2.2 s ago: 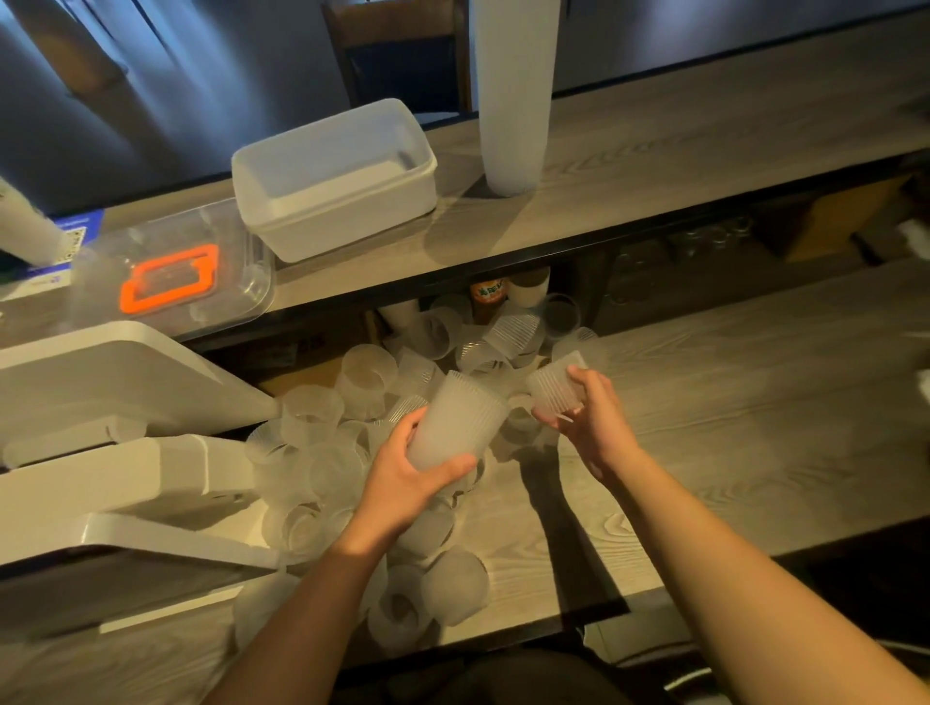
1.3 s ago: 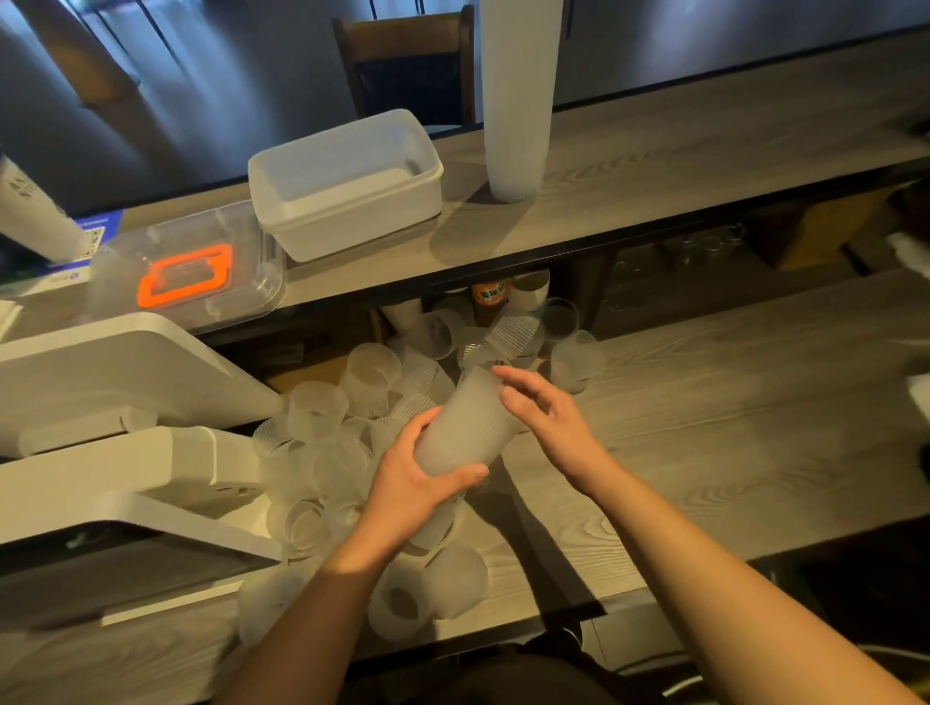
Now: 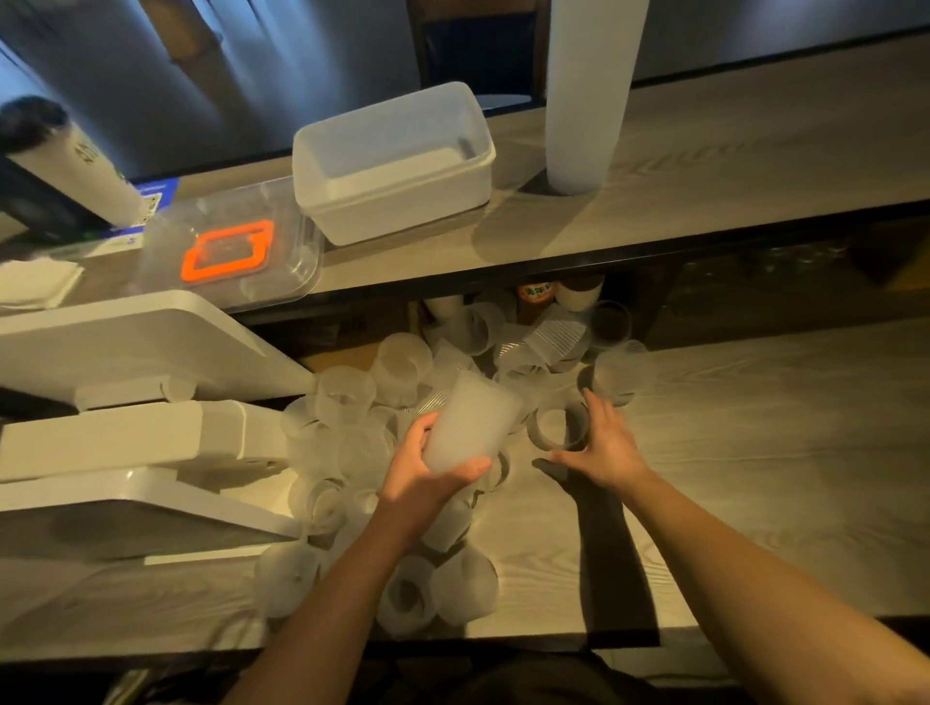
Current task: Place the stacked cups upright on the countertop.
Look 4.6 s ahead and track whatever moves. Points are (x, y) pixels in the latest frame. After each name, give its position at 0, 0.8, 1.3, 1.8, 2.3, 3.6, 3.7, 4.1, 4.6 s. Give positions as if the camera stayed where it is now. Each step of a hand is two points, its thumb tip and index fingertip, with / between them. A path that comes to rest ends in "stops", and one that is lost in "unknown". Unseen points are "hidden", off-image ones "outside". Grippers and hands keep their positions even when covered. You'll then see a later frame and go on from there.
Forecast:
stack of translucent plastic cups: (471, 423) (471, 432) (499, 433) (518, 428) (500, 410) (500, 410) (496, 404) (482, 411) (474, 413)
translucent plastic cup: (558, 424) (550, 432) (557, 390) hidden hidden hidden hidden hidden hidden
translucent plastic cup: (622, 372) (622, 372) (622, 372) (622, 372) (629, 372) (529, 353) (524, 356) hidden hidden
left hand: (489, 466)/(456, 414) (484, 476)/(452, 419) (509, 481)/(482, 412) (527, 462)/(498, 410) (508, 424)/(486, 396) (523, 455)/(482, 392) (520, 454)/(478, 391) (504, 449)/(453, 397) (497, 457)/(451, 401)
right hand: (546, 456)/(582, 392) (546, 428)/(568, 407) (551, 391)/(563, 352) (555, 380)/(535, 367) (612, 371)/(663, 349) (519, 360)/(526, 319) (513, 365)/(515, 331) (601, 362)/(599, 355) (577, 433)/(598, 382)

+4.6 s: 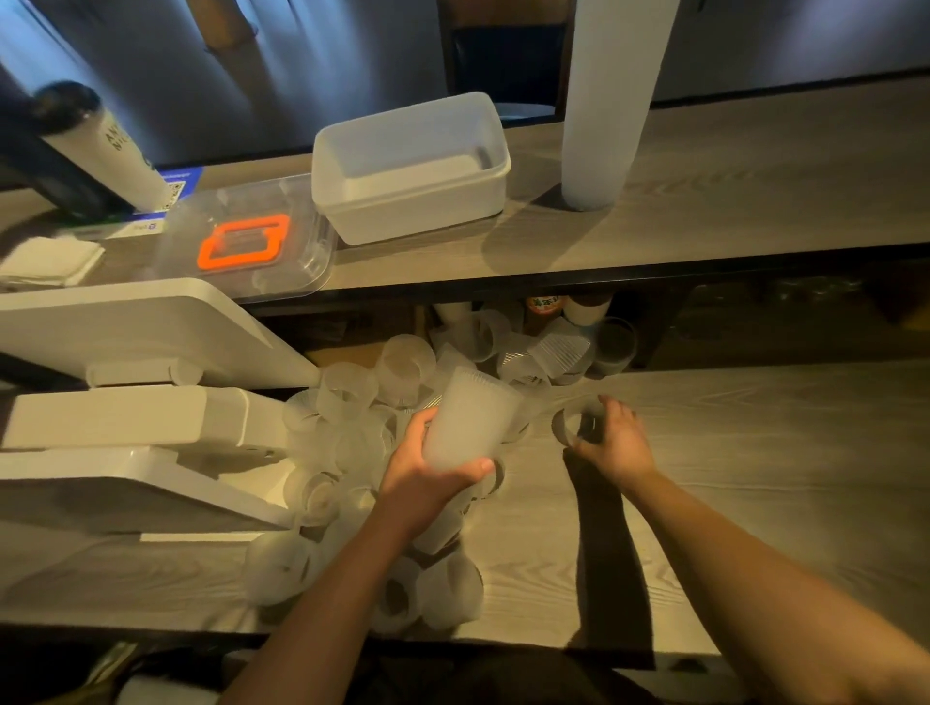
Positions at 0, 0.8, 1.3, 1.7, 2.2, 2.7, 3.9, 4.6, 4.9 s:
stack of translucent plastic cups: (469, 420) (510, 436) (489, 425) (475, 420) (465, 423) (497, 431) (433, 424) (458, 425) (476, 434)
translucent plastic cup: (580, 423) (562, 385) hidden hidden hidden hidden hidden hidden hidden
translucent plastic cup: (561, 349) (561, 349) (561, 349) (564, 347) (558, 349) (544, 378) hidden hidden hidden
translucent plastic cup: hidden hidden hidden hidden hidden hidden (518, 374) (546, 375) (537, 379)
left hand: (488, 466)/(449, 406) (526, 487)/(491, 415) (508, 473)/(465, 410) (493, 465)/(452, 405) (485, 470)/(443, 408) (508, 484)/(472, 416) (457, 467)/(412, 416) (467, 474)/(429, 414) (482, 485)/(451, 418)
right hand: (573, 447)/(599, 398) (559, 390)/(565, 355) (550, 377)/(545, 363) (546, 368)/(594, 331) (558, 363)/(586, 334) (551, 377)/(549, 346) (488, 387)/(549, 362) (550, 370)/(572, 357) (549, 366)/(545, 349)

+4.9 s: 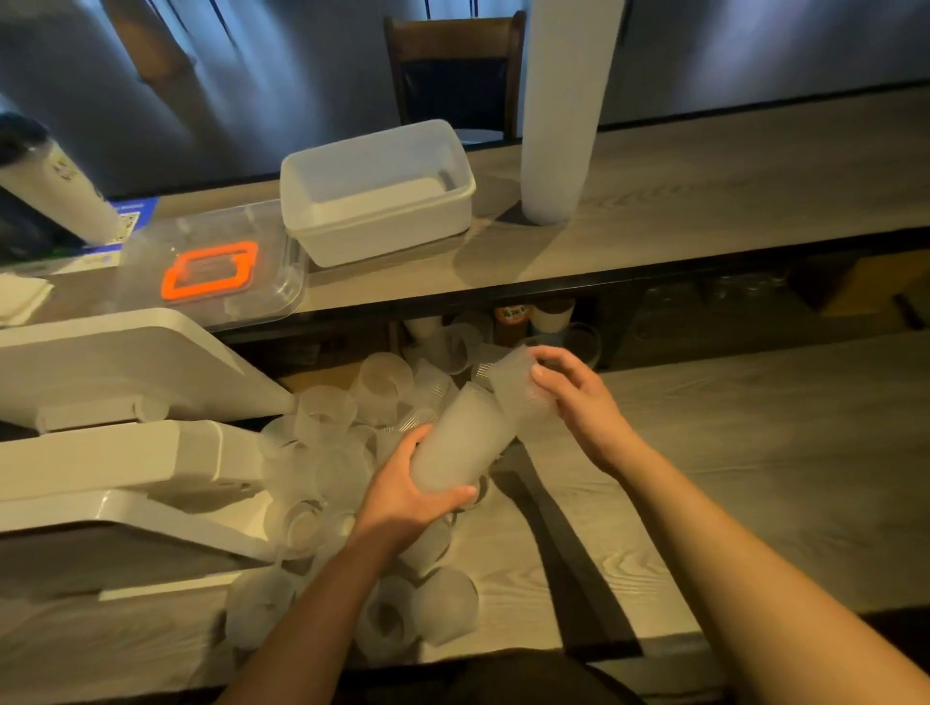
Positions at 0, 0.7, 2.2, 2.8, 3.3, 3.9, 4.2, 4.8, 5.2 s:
stack of translucent plastic cups: (462, 442) (435, 439) (469, 448) (494, 454) (432, 422) (377, 450) (368, 475) (386, 492) (356, 534)
translucent plastic cup: (485, 423) (485, 423) (552, 394) (540, 413) hidden hidden hidden hidden hidden
translucent plastic cup: hidden hidden hidden hidden (485, 440) (485, 440) (485, 439) (495, 423) (382, 462)
left hand: (472, 491)/(436, 428) (451, 490)/(407, 435) (478, 504)/(441, 434) (498, 513)/(467, 439) (447, 474)/(420, 428) (402, 493)/(373, 463) (389, 509)/(357, 484) (405, 551)/(367, 495) (369, 605)/(328, 527)
right hand: (528, 369)/(521, 354) (519, 373)/(513, 377) (561, 384)/(554, 370) (527, 411)/(524, 377) (532, 402)/(535, 387) (489, 460)/(489, 395) (487, 466)/(478, 407) (497, 413)/(514, 387) (398, 451)/(418, 397)

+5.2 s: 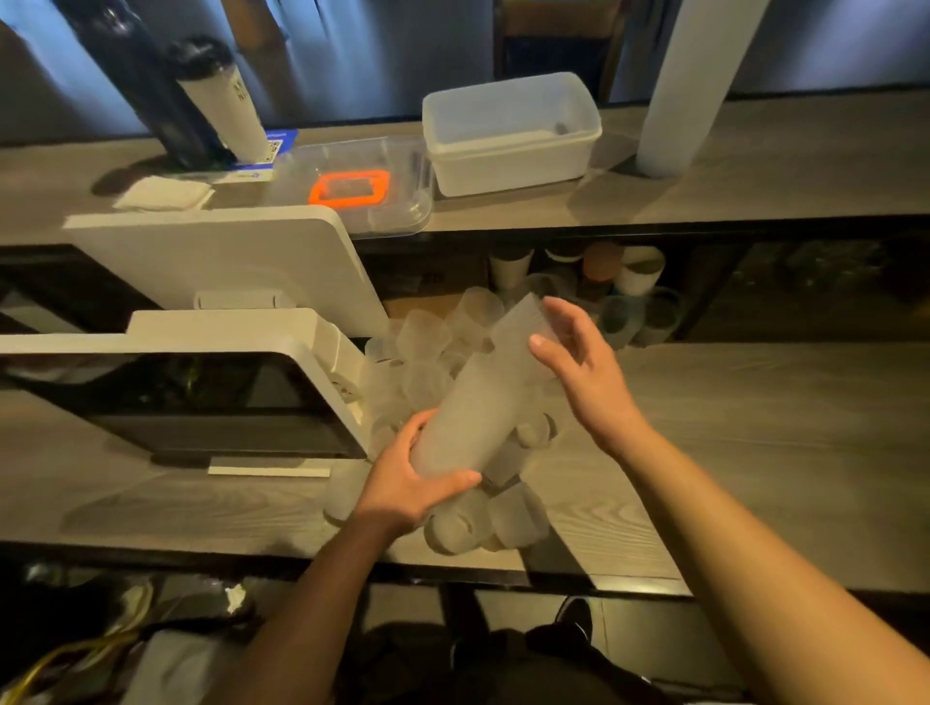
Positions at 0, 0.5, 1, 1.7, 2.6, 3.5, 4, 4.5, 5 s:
stack of translucent plastic cups: (468, 419) (426, 451) (411, 448) (417, 465) (451, 474) (425, 464) (421, 459) (425, 459) (452, 477)
translucent plastic cup: (517, 515) (517, 515) (517, 515) (523, 504) (547, 406) hidden hidden hidden hidden
translucent plastic cup: hidden hidden hidden hidden (511, 526) (511, 526) (514, 515) (555, 485) (513, 425)
left hand: (477, 476)/(441, 412) (434, 513)/(409, 440) (416, 512)/(396, 447) (435, 525)/(402, 470) (456, 544)/(424, 460) (428, 527)/(397, 458) (425, 517)/(393, 460) (430, 517)/(402, 458) (447, 540)/(422, 464)
right hand: (526, 341)/(541, 302) (448, 416)/(451, 378) (508, 499)/(529, 452) (503, 508)/(532, 469) (543, 420)/(553, 374) (510, 409)/(504, 395) (503, 555)/(527, 473) (568, 471)/(591, 449) (549, 396)/(543, 374)

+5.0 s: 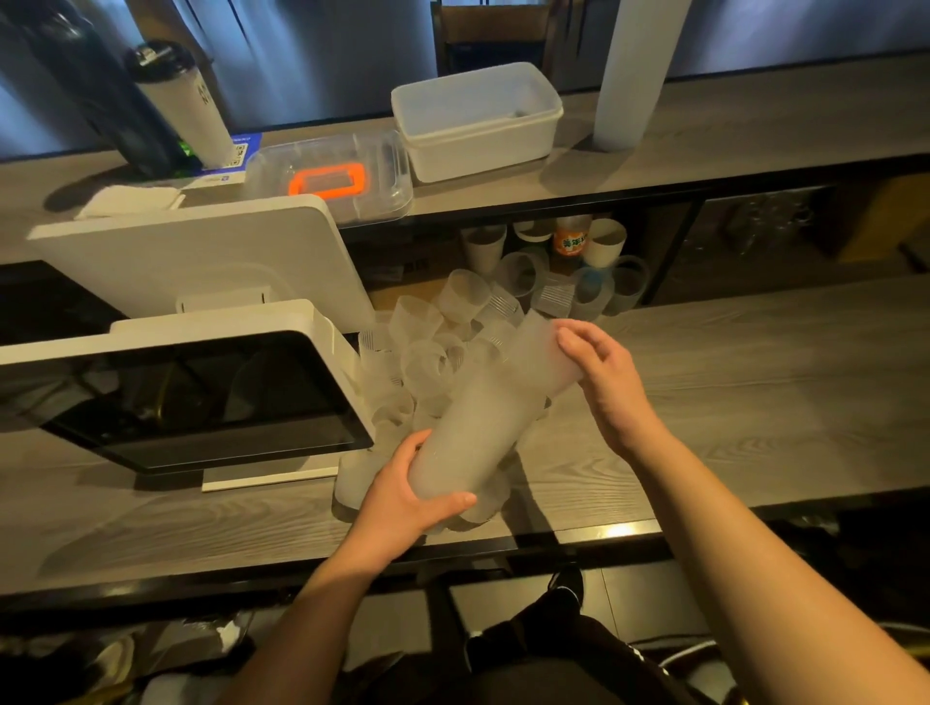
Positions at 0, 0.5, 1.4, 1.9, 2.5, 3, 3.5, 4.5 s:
stack of translucent plastic cups: (471, 436) (453, 441) (429, 405) (431, 404) (452, 391) (462, 393) (467, 388) (454, 374)
translucent plastic cup: hidden hidden (496, 425) (506, 421) (534, 414) (549, 330) (502, 312) hidden
left hand: (476, 494)/(439, 430) (463, 505)/(428, 444) (455, 461)/(409, 420) (461, 454)/(411, 418) (481, 442)/(428, 402) (483, 447)/(430, 399) (488, 449)/(434, 393) (474, 428)/(419, 388)
right hand: (560, 336)/(545, 326) (479, 384)/(468, 369) (484, 406)/(512, 422) (506, 411)/(516, 428) (533, 401)/(535, 419) (550, 322)/(542, 326) (503, 319)/(503, 289) (528, 424)/(530, 364)

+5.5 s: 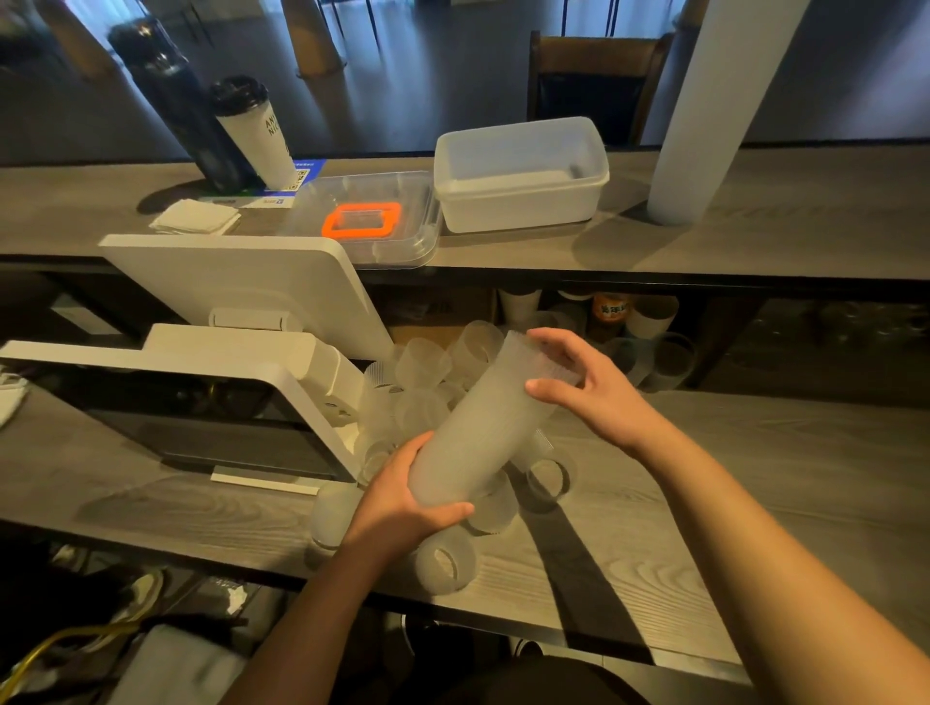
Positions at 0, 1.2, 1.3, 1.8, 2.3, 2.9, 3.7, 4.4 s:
stack of translucent plastic cups: (475, 433) (447, 422) (448, 423) (475, 420) (482, 424) (472, 422) (453, 404) (459, 400)
translucent plastic cup: (546, 478) (548, 469) (554, 466) (599, 452) (570, 351) (501, 366) hidden hidden
translucent plastic cup: (530, 449) (530, 449) (530, 449) (530, 449) (530, 449) (530, 449) (541, 432) (555, 405)
left hand: (473, 505)/(439, 432) (452, 494)/(418, 434) (454, 491)/(420, 433) (475, 482)/(440, 427) (480, 491)/(445, 425) (473, 493)/(440, 428) (461, 468)/(429, 427) (463, 454)/(430, 424)
right hand: (522, 380)/(527, 333) (533, 499)/(556, 442) (540, 490)/(562, 442) (583, 444)/(612, 410) (584, 345)/(588, 314) (506, 375)/(507, 345) (531, 464)/(555, 403) (549, 400)/(583, 390)

